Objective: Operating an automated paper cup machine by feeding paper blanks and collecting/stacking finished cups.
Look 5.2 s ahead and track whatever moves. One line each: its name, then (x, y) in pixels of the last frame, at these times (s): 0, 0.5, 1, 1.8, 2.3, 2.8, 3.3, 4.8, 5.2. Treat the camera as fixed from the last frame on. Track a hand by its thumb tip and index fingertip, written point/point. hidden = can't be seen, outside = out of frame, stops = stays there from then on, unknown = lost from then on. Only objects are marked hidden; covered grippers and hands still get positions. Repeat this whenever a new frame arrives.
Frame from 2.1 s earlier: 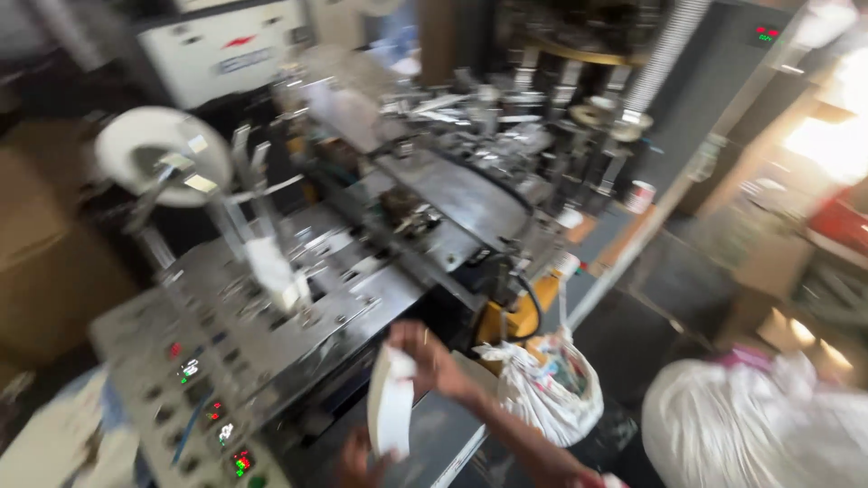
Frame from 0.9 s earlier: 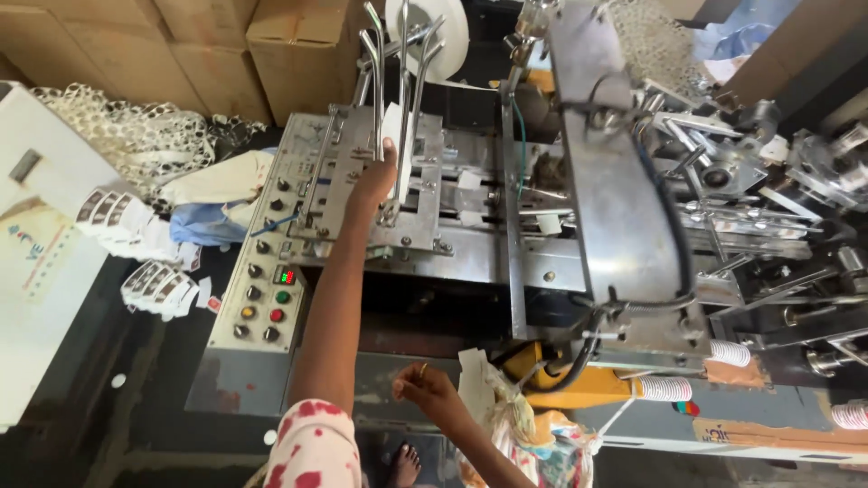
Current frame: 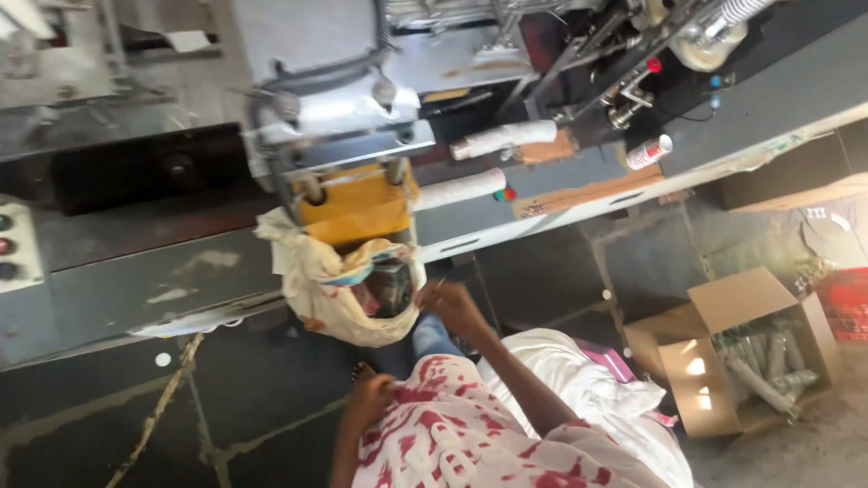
clear plastic sleeve with green print: hidden hidden (393, 305) (389, 335) (392, 344) (378, 346) outside (550, 326) (595, 261)
left hand: (394, 384)/(391, 380) (394, 309)/(383, 305) (397, 327)/(396, 322) (385, 359)/(382, 351) (400, 361)/(392, 372) (415, 371)/(399, 380) outside (527, 298)/(523, 292) (573, 383)/(568, 382)
right hand: (423, 296)/(421, 304) (533, 245)/(528, 250) (464, 304)/(455, 296) (380, 322)/(378, 318) (396, 356)/(377, 347) (399, 378)/(372, 358) (376, 348)/(352, 322) (542, 326)/(535, 311) (625, 364)/(622, 347)

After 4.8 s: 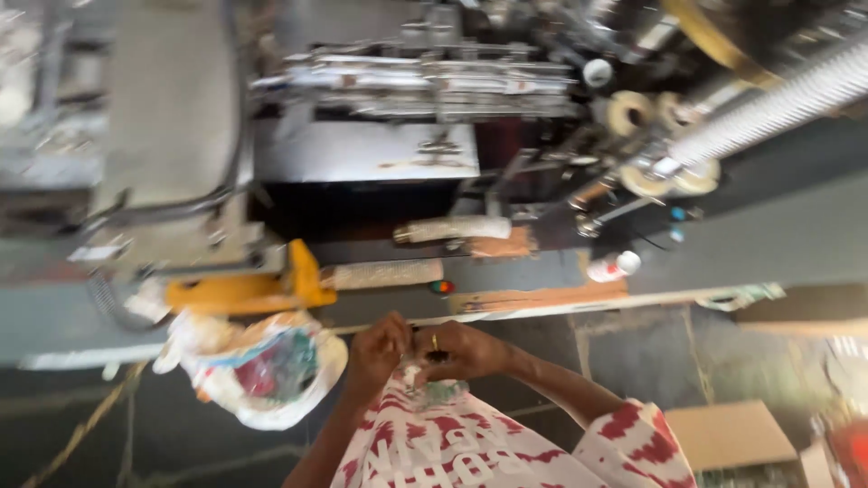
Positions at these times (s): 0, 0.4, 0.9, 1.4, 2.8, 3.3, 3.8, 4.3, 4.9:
clear plastic sleeve with green print: (431, 386) (481, 329) (448, 372) (371, 308) (442, 328) (467, 324) (485, 335) (470, 344) (493, 333)
short stack of paper cups: (387, 274) (387, 274) (387, 274) (389, 283) (449, 316) (451, 321) (481, 346) (474, 353) (497, 331)
left hand: (409, 355)/(405, 349) (427, 450)/(424, 448) (421, 359)/(431, 351) (347, 274)/(352, 250) (427, 338)/(437, 332) (461, 325)/(459, 318) (496, 334)/(497, 313) (465, 321)/(457, 331) (493, 342)/(491, 333)
right hand: (423, 386)/(421, 370) (476, 439)/(481, 422) (463, 381)/(464, 378) (403, 323)/(406, 284) (433, 348)/(426, 320) (513, 327)/(502, 331) (499, 320)/(500, 319) (480, 334)/(481, 335) (503, 341)/(504, 323)

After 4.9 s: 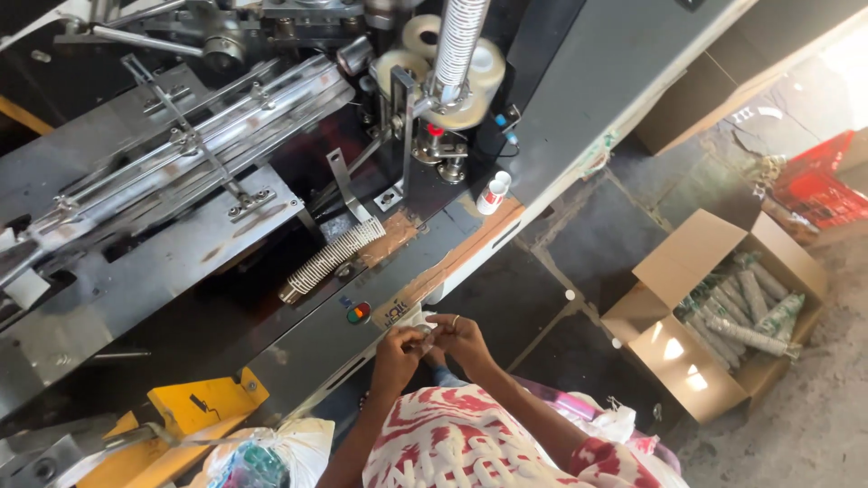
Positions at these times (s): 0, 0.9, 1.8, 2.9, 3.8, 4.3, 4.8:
clear plastic sleeve with green print: (425, 335) (455, 312) hidden hidden hidden hidden hidden
short stack of paper cups: (425, 332) (460, 308) hidden hidden hidden hidden hidden
long stack of paper cups: (461, 41) (461, 41) (461, 17) outside (324, 336) stops
clear plastic sleeve with green print: hidden hidden hidden hidden outside (256, 466) outside
left hand: (427, 343)/(422, 336) (435, 288)/(437, 288) (296, 95)/(251, 29) (183, 304)/(89, 237) (264, 458)/(250, 462) (268, 484)/(271, 485) outside
right hand: (434, 337)/(427, 321) (475, 344)/(475, 343) (431, 84)/(451, 44) unknown

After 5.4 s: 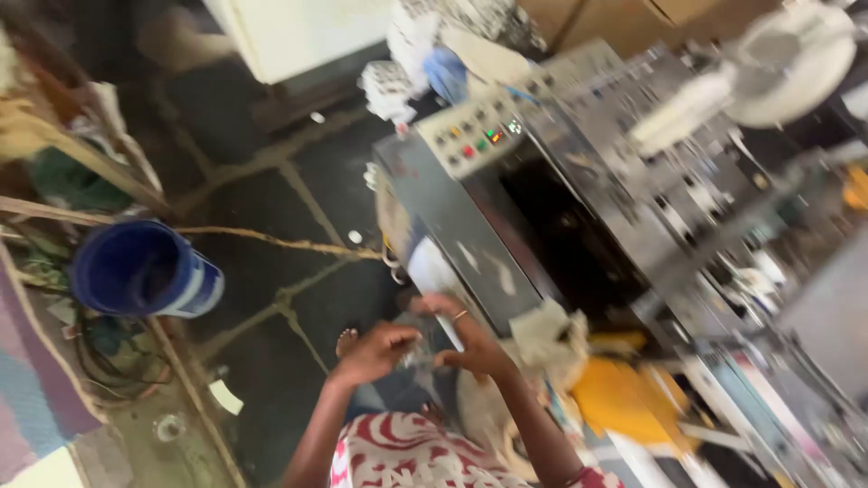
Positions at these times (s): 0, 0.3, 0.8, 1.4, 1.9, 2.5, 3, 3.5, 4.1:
clear plastic sleeve with green print: (418, 346) (355, 300) (271, 190) (205, 70) outside outside outside (198, 22) outside
left hand: (407, 341)/(418, 338) (327, 299)/(335, 301) (253, 179)/(257, 184) (213, 75)/(211, 83) outside (290, 33)/(284, 33) (280, 40)/(282, 37) (207, 62)/(210, 56) (69, 18)/(78, 22)
right hand: (428, 355)/(431, 307) (353, 294)/(356, 291) (277, 185)/(288, 184) (200, 61)/(214, 66) outside outside outside outside/(161, 1) outside

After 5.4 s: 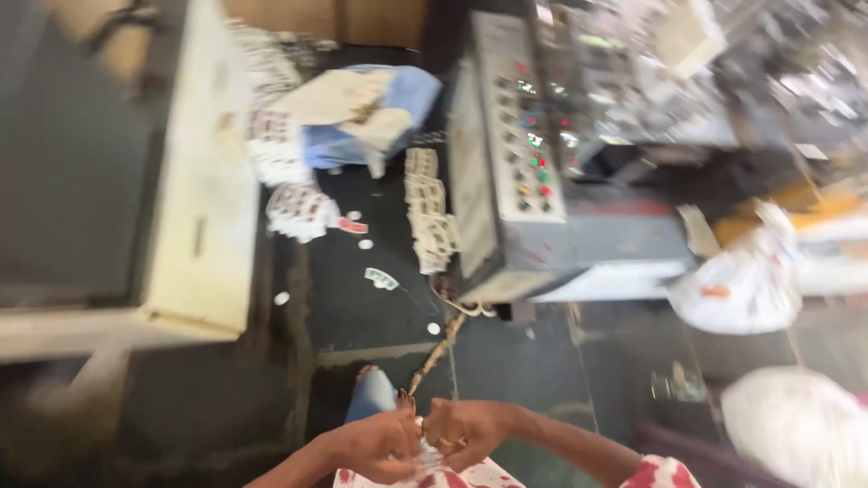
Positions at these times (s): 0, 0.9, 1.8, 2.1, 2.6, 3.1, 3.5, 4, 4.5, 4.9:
short curved stack of paper cups: hidden hidden (786, 109) (786, 109) (786, 109) (831, 136) outside outside outside outside
clear plastic sleeve with green print: (427, 447) (590, 377) (744, 297) (777, 263) (791, 204) (763, 179) (819, 206) (834, 201) (805, 247) (826, 231)
left hand: (414, 470)/(401, 466) (556, 386)/(562, 393) (709, 303)/(708, 304) (760, 255)/(770, 255) (775, 183)/(765, 171) (759, 163)/(749, 152) (821, 200)/(822, 189) outside outside (865, 237)/(858, 219)
right hand: (450, 472)/(457, 459) (585, 419)/(599, 415) (779, 293)/(780, 287) (867, 217)/outside outside (850, 159)/(848, 146) outside/(830, 188) outside/(831, 207) (826, 248)/(797, 249) (821, 236)/(795, 221)

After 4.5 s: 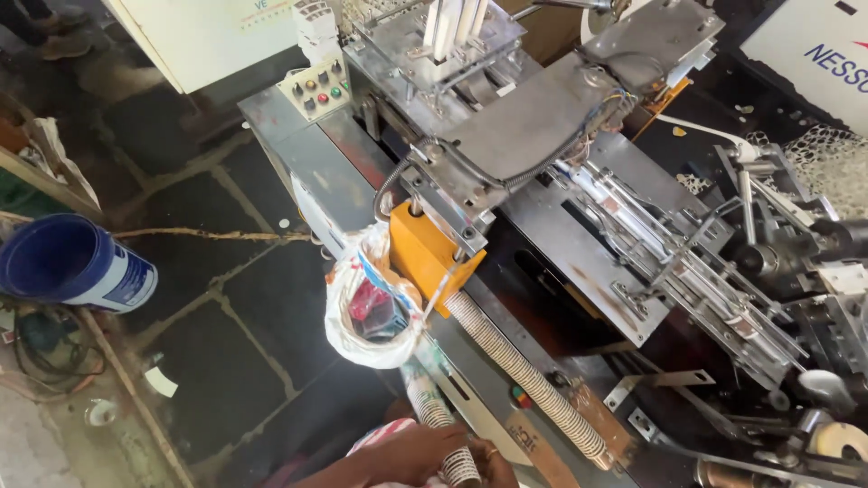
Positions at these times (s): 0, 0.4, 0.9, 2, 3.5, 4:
short curved stack of paper cups: (442, 427) (447, 392) (467, 403) (458, 387) (484, 414) (468, 395)
clear plastic sleeve with green print: (427, 382) (445, 385) (480, 389) (466, 373) (488, 413) (474, 392)
left hand: (445, 475)/(473, 438) (441, 404)/(457, 389) (450, 400)/(462, 367) (448, 389)/(443, 381) (471, 386)/(483, 385) (472, 379)/(478, 373)
right hand: (469, 446)/(467, 434) (450, 397)/(460, 373) (481, 405)/(470, 413) (470, 388)/(475, 364) (482, 448)/(482, 437) (483, 399)/(485, 382)

